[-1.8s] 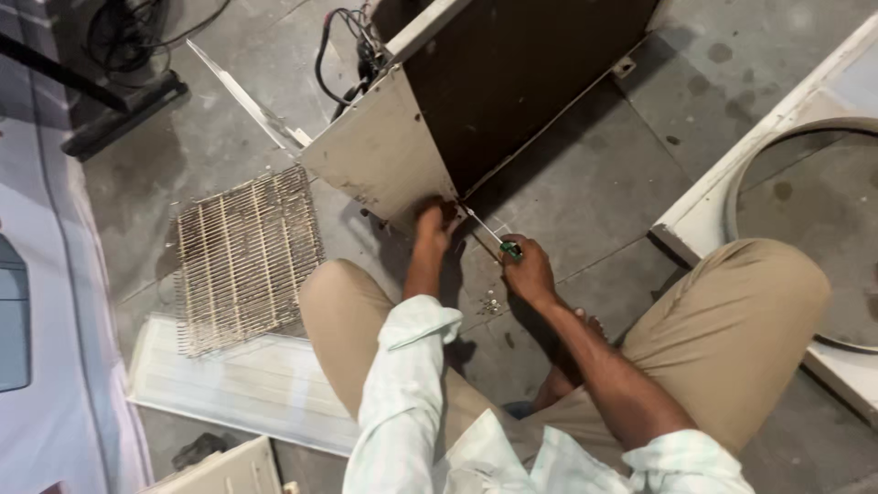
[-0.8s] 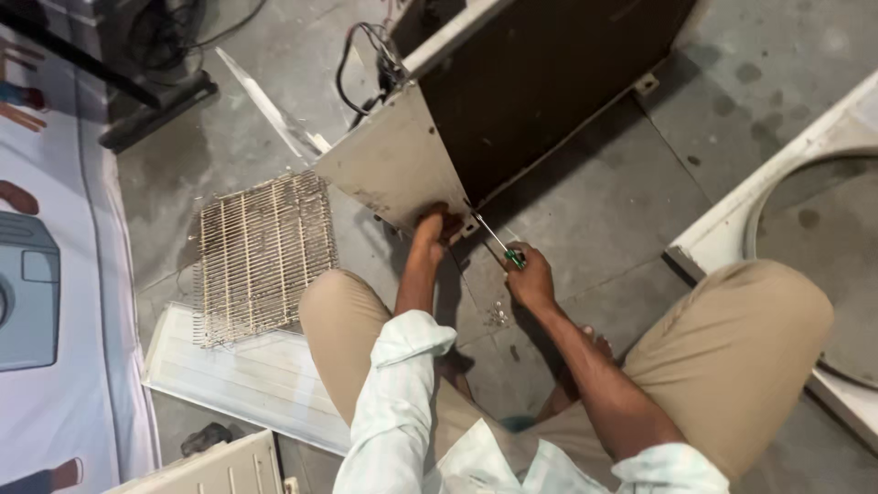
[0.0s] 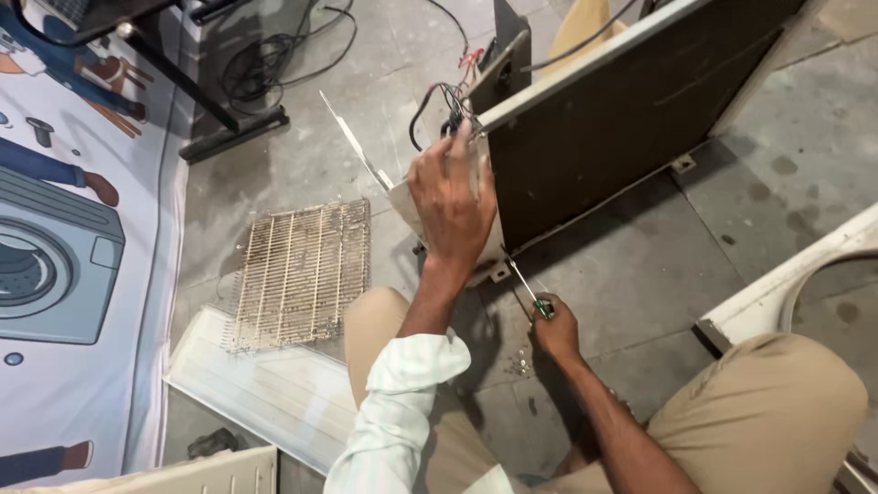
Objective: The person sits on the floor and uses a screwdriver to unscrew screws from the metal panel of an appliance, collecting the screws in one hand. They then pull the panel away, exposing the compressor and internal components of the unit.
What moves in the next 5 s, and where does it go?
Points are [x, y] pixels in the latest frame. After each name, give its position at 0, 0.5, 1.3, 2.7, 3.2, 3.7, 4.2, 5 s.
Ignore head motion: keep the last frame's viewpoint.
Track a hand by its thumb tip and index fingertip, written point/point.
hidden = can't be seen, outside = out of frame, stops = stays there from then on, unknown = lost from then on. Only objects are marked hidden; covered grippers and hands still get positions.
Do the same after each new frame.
beige metal side panel: [418, 213] [419, 218] [417, 216] [461, 206] stops
left hand: [485, 164]/[467, 128] [490, 141]/[480, 125] [493, 146]/[481, 130] [472, 171]/[466, 155] [496, 248]/[496, 243] [471, 251]/[447, 250] [480, 262]/[463, 260] [481, 265]/[493, 238]

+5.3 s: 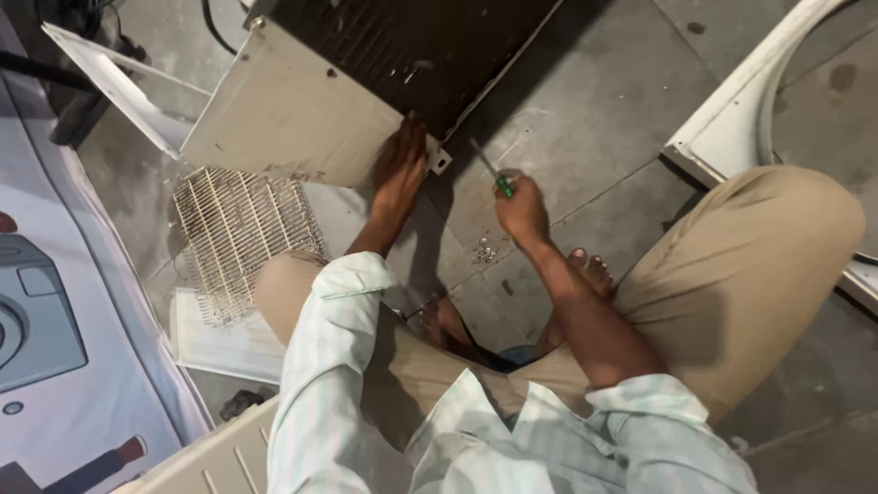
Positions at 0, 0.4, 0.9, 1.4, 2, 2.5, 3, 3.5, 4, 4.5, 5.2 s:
green-handled screwdriver: [494, 172] [506, 156] [489, 139] [486, 133] [482, 131] [485, 133] [487, 133] [497, 141] [485, 133] [487, 138] [527, 173]
left hand: [419, 159]/[423, 123] [477, 159]/[454, 139] [492, 144]/[489, 134] [481, 134]/[491, 136] [482, 136]/[489, 132] [476, 128]/[490, 129] [475, 128]/[492, 129] [498, 139]/[501, 146] [484, 129]/[490, 133] [480, 127]/[491, 130] [499, 141]/[507, 133]
right hand: [496, 184]/[500, 174] [498, 158]/[508, 149] [476, 124]/[477, 134] [456, 110]/[449, 117] [456, 87]/[449, 99] [463, 91]/[456, 106] [469, 98]/[459, 109] [473, 110]/[468, 118] [462, 95]/[452, 105] [465, 98]/[460, 104] [497, 137]/[503, 150]

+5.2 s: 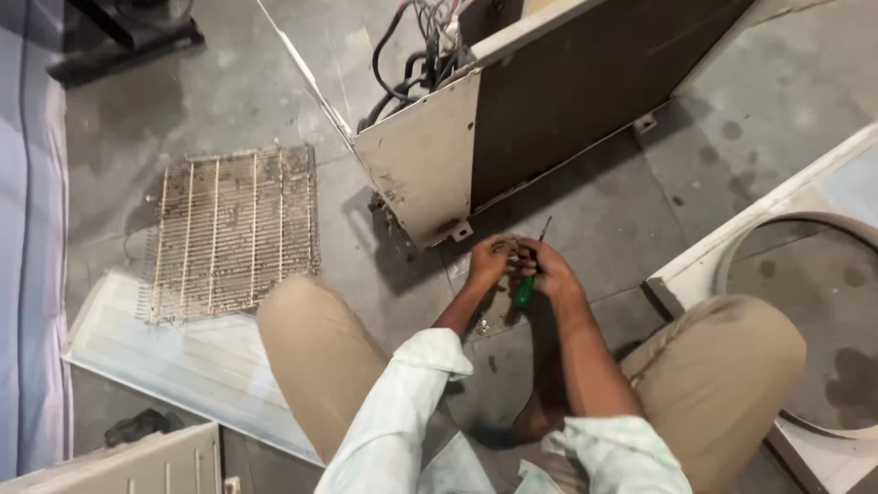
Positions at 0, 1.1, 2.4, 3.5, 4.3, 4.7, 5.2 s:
green-handled screwdriver: [531, 268] [519, 280] [499, 297] [486, 281] [488, 272] stops
beige metal side panel: [418, 162] [418, 162] [418, 162] [418, 162] [418, 162] [443, 180] [363, 150]
left hand: [514, 235]/[519, 230] [458, 212]/[463, 202] [448, 237]/[454, 236] [458, 218]/[458, 213] [424, 111]/[425, 76] [425, 111]/[432, 76] [449, 236]/[461, 205]
right hand: [514, 231]/[517, 242] [520, 312]/[523, 283] [503, 316]/[507, 295] [491, 302]/[488, 287] [488, 290]/[490, 274] [485, 285]/[486, 275] [483, 278]/[484, 268]

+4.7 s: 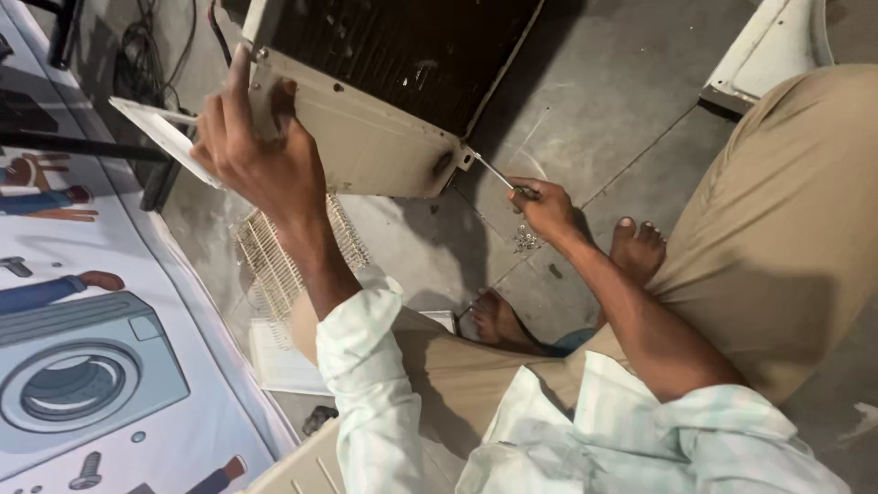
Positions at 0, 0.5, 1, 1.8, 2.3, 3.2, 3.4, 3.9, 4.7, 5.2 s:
green-handled screwdriver: [505, 180] [503, 174] [496, 177] [500, 173] [489, 180] [492, 179] [492, 177] [504, 177] [513, 162] [513, 159]
beige metal side panel: [350, 137] [319, 136] [312, 134] [314, 141] [311, 146] [317, 143] [327, 141] [320, 139] stops
left hand: [278, 86]/[238, 54] [446, 166]/[437, 128] [421, 170]/[431, 132] [450, 149]/[442, 109] [428, 159]/[440, 127] [427, 165]/[441, 133] [444, 170]/[448, 140] [480, 134]/[485, 129] [487, 122]/[472, 108] [484, 122]/[465, 106]
right hand: [509, 193]/[508, 181] [506, 187]/[505, 174] [500, 192]/[500, 179] [501, 185]/[500, 172] [491, 190]/[492, 176] [501, 191]/[504, 178] [497, 196]/[508, 192] [502, 181]/[505, 187] [518, 164]/[520, 167] [516, 157]/[524, 160]

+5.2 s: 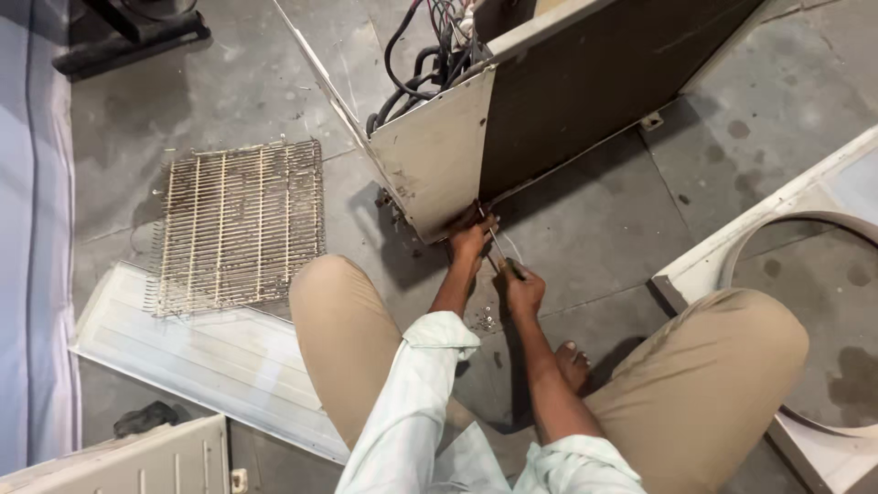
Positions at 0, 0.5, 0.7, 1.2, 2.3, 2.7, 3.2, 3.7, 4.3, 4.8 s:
left hand: [496, 211]/[484, 192] [491, 211]/[483, 189] [491, 210]/[483, 191] [491, 209]/[481, 188] [514, 287]/[512, 242] [507, 286]/[503, 256] [497, 294]/[497, 285] [509, 284]/[506, 276] [510, 277]/[505, 270] [505, 278]/[501, 272]
right hand: [507, 251]/[508, 256] [503, 250]/[505, 252] [495, 256]/[491, 269] [508, 249]/[502, 266] [514, 252]/[513, 248] [510, 250]/[517, 244] stops

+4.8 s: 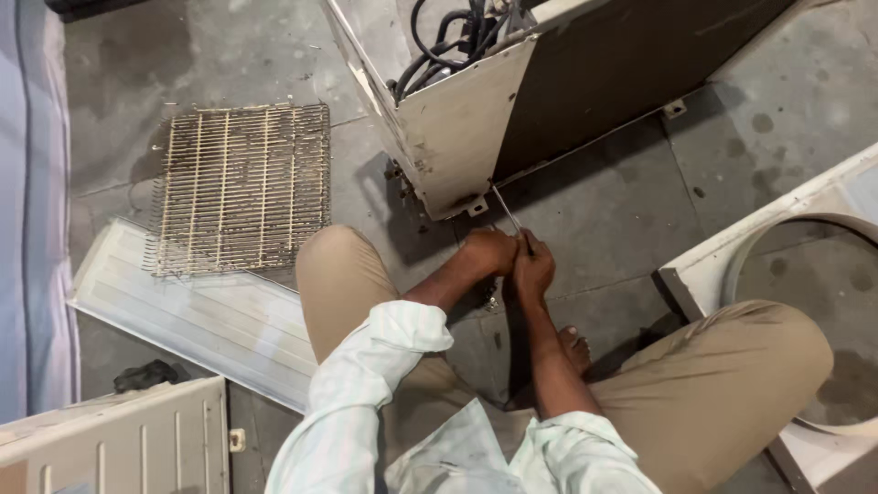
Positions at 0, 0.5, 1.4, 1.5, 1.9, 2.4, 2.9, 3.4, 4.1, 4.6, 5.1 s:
green-handled screwdriver: [517, 225] [519, 224] [514, 228] [516, 224] [510, 226] [516, 227] [510, 224] [508, 216] [509, 209] [502, 215] [506, 219]
beige metal side panel: [456, 128] [456, 128] [456, 128] [456, 128] [456, 128] [456, 128] [433, 131] [435, 122] [426, 111] [445, 128] [445, 136]
left hand: [511, 258]/[507, 252] [508, 259]/[509, 249] [510, 262]/[509, 246] [507, 256]/[503, 247] [511, 261]/[504, 242] [520, 108]/[515, 72] [513, 61]/[492, 38] [505, 61]/[488, 37] [540, 31]/outside [524, 32]/outside [527, 33]/outside
right hand: [524, 229]/[529, 222] [530, 227]/[534, 219] [507, 241]/[502, 247] [516, 239]/[518, 233] [514, 237]/[502, 241] [527, 232]/[528, 218] [514, 233]/[516, 221] [513, 228]/[513, 218] [519, 227]/[519, 208] [508, 225]/[507, 213] [499, 230]/[499, 225]

